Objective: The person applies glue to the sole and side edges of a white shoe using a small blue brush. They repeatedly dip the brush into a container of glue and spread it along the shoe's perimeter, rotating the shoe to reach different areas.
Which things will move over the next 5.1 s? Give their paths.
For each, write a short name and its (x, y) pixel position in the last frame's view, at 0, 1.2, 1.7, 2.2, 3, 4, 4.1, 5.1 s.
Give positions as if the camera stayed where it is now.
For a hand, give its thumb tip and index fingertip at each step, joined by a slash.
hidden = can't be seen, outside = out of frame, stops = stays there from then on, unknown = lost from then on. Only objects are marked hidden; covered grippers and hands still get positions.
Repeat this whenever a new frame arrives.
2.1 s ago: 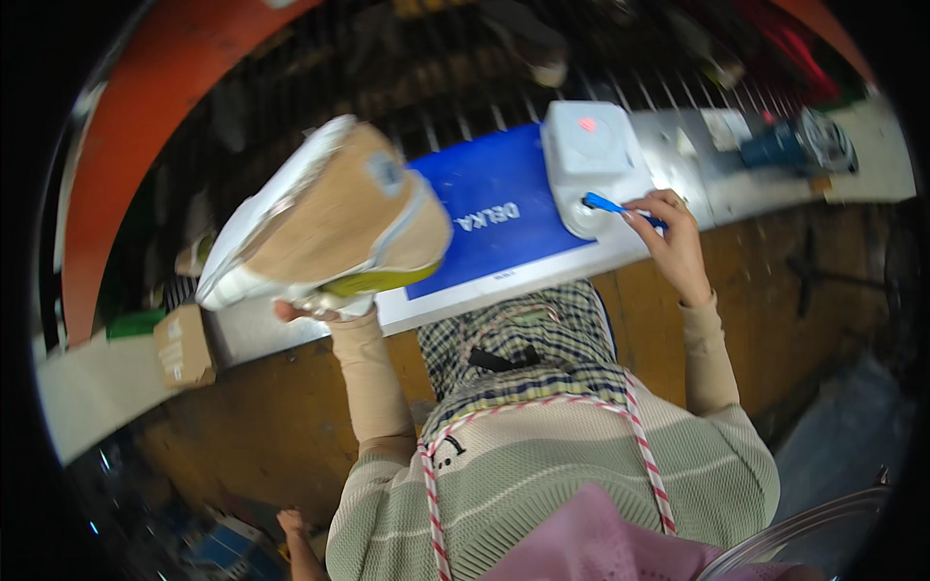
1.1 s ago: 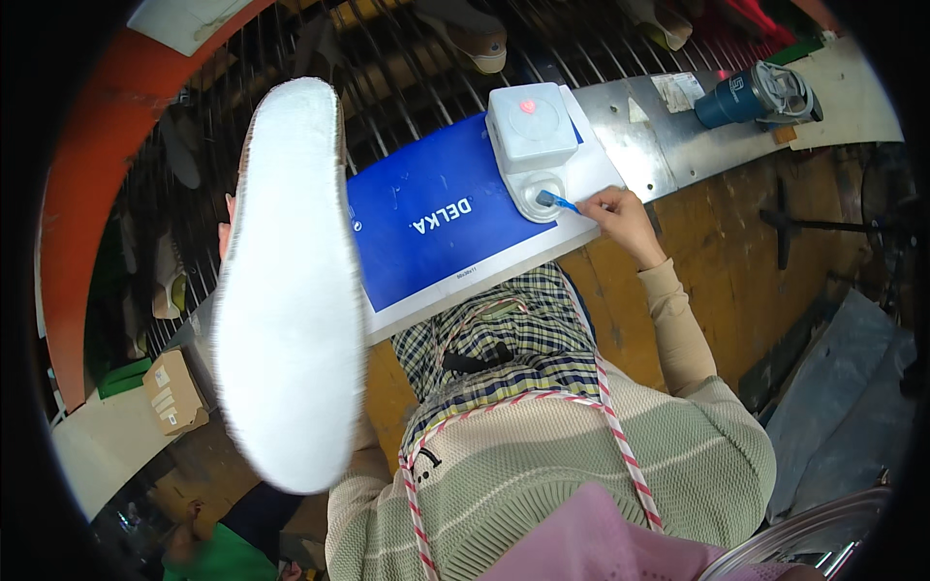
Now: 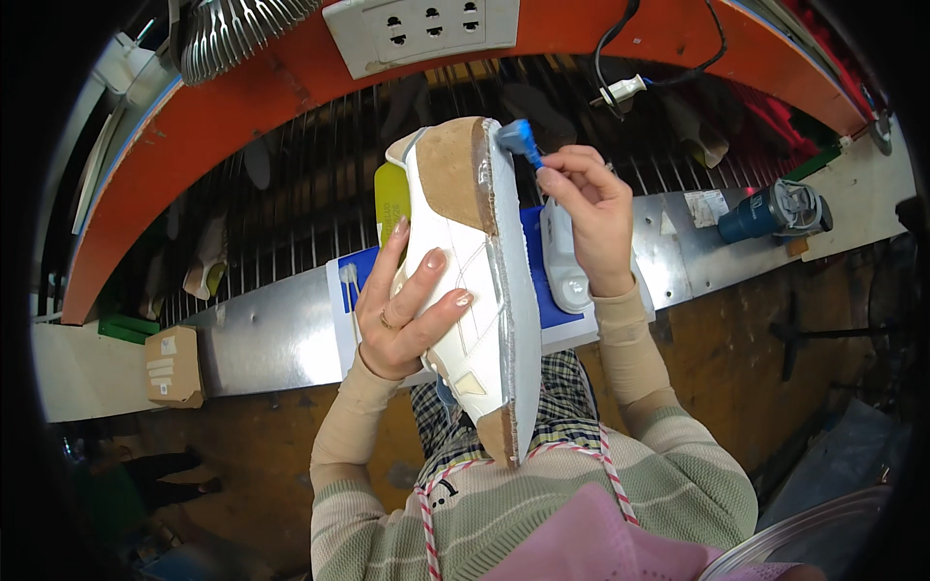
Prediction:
white and tan sneaker: (464, 279) (454, 269) (452, 254) (455, 263) (456, 257) (451, 250) (450, 248) (459, 244)
small blue brush: (532, 153) (542, 205) (524, 230) (537, 196) (541, 291) (565, 312) (567, 308) (550, 247)
left hand: (463, 300)/(469, 288) (453, 289)/(467, 276) (453, 266)/(459, 242) (455, 273)/(461, 250) (459, 257)/(450, 228) (446, 244)/(445, 207) (442, 240)/(441, 201) (437, 244)/(442, 189)
right hand: (541, 190)/(539, 173) (554, 214)/(557, 191) (537, 253)/(539, 237) (552, 211)/(559, 189) (540, 288)/(543, 267) (577, 308)/(576, 287) (578, 310)/(576, 291) (567, 262)/(571, 243)

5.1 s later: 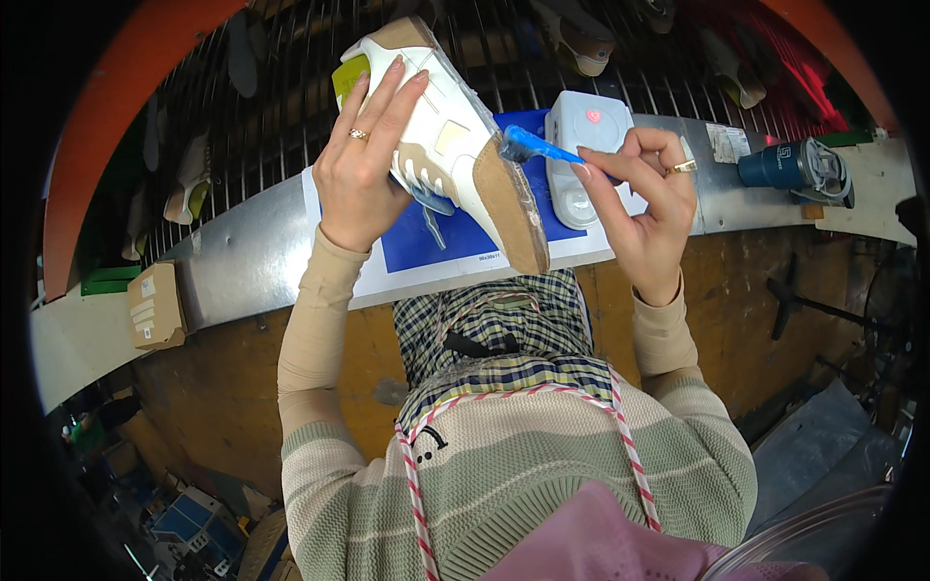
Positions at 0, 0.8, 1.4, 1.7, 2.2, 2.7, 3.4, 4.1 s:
white and tan sneaker: (448, 142) (450, 158) (468, 221) (463, 230) (436, 188) (410, 158) (483, 192) (478, 196)
small blue brush: (559, 153) (584, 212) (574, 214) (566, 227) (623, 216) (608, 222) (554, 129) (584, 116)
left hand: (422, 143)/(429, 78) (413, 170)/(421, 93) (434, 273)/(450, 212) (428, 287)/(445, 236) (431, 255)/(391, 177) (410, 209)/(361, 143) (460, 247)/(435, 157) (461, 276)/(431, 167)
right hand: (579, 173)/(586, 151) (597, 218)/(604, 185) (580, 219)/(591, 182) (573, 229)/(578, 195) (619, 217)/(627, 215) (613, 224)/(616, 227) (557, 147)/(567, 131) (595, 128)/(606, 101)

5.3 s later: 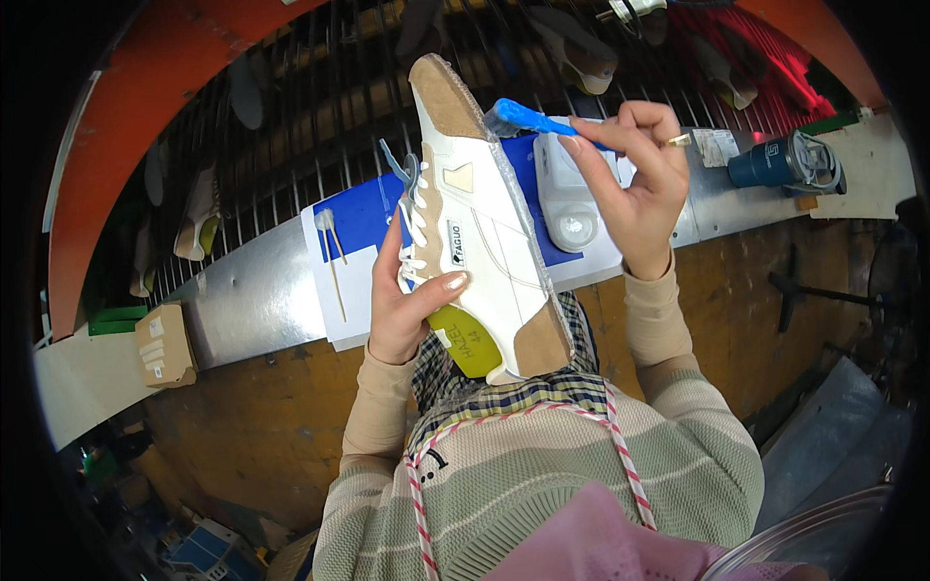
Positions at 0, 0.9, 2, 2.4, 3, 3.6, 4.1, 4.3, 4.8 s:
white and tan sneaker: (480, 235) (466, 230) (458, 238) (450, 242) (455, 253) (460, 273) (449, 293) (447, 290) (434, 288)
small blue brush: (552, 126) (572, 245) (565, 227) (587, 262) (532, 196) (549, 233) (498, 248) (464, 207) (428, 247)
left hand: (457, 276)/(417, 198) (418, 241)/(407, 187) (398, 242)/(397, 193) (377, 222)/(404, 190) (384, 235)/(412, 204) (390, 238)/(439, 217) (413, 272)/(471, 262) (402, 283)/(460, 271) (402, 283)/(461, 272)
right hand: (564, 147)/(577, 124) (580, 258)/(584, 237) (580, 236)/(585, 212) (603, 271)/(610, 249) (554, 209)/(560, 186) (571, 234)/(566, 202) (526, 248)/(496, 207) (507, 218)/(495, 186) (453, 256)/(449, 246)

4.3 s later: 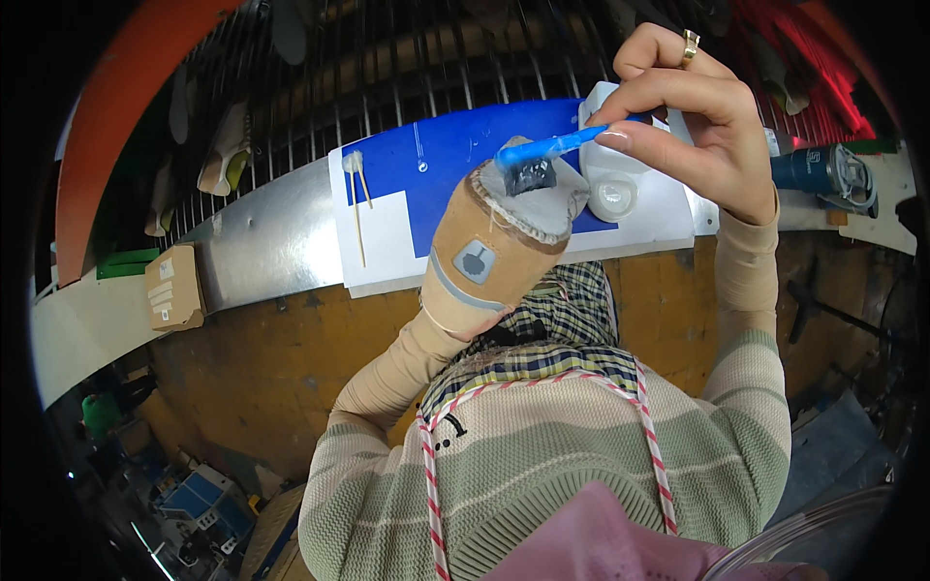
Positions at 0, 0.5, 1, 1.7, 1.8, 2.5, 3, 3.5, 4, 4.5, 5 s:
white and tan sneaker: (503, 235) (491, 232) (496, 237) (488, 256) (485, 258) (454, 183) (422, 186) (409, 199) (420, 193) (373, 79) (363, 79)
small blue brush: (570, 141) (520, 177) (564, 129) (515, 193) (512, 194) (504, 255) (461, 234) (481, 121) (467, 80) (617, 169) (627, 208)
left hand: (457, 223)/(518, 218) (458, 223)/(521, 219) (453, 230)/(514, 227) (479, 254)/(534, 258) (486, 257)/(540, 264) (413, 203)/(457, 174) (372, 183)/(435, 144) (351, 201)/(422, 158) (382, 209)/(426, 179) (348, 89)/(378, 65) (355, 97)/(371, 74)
right hand: (609, 159)/(605, 126) (547, 189)/(542, 179) (587, 143)/(587, 126) (550, 174)/(532, 142) (544, 178)/(524, 148) (550, 243)/(544, 206) (474, 221)/(466, 198) (508, 117)/(520, 104) (475, 97)/(492, 90) (628, 181)/(634, 174) (633, 220)/(639, 209)

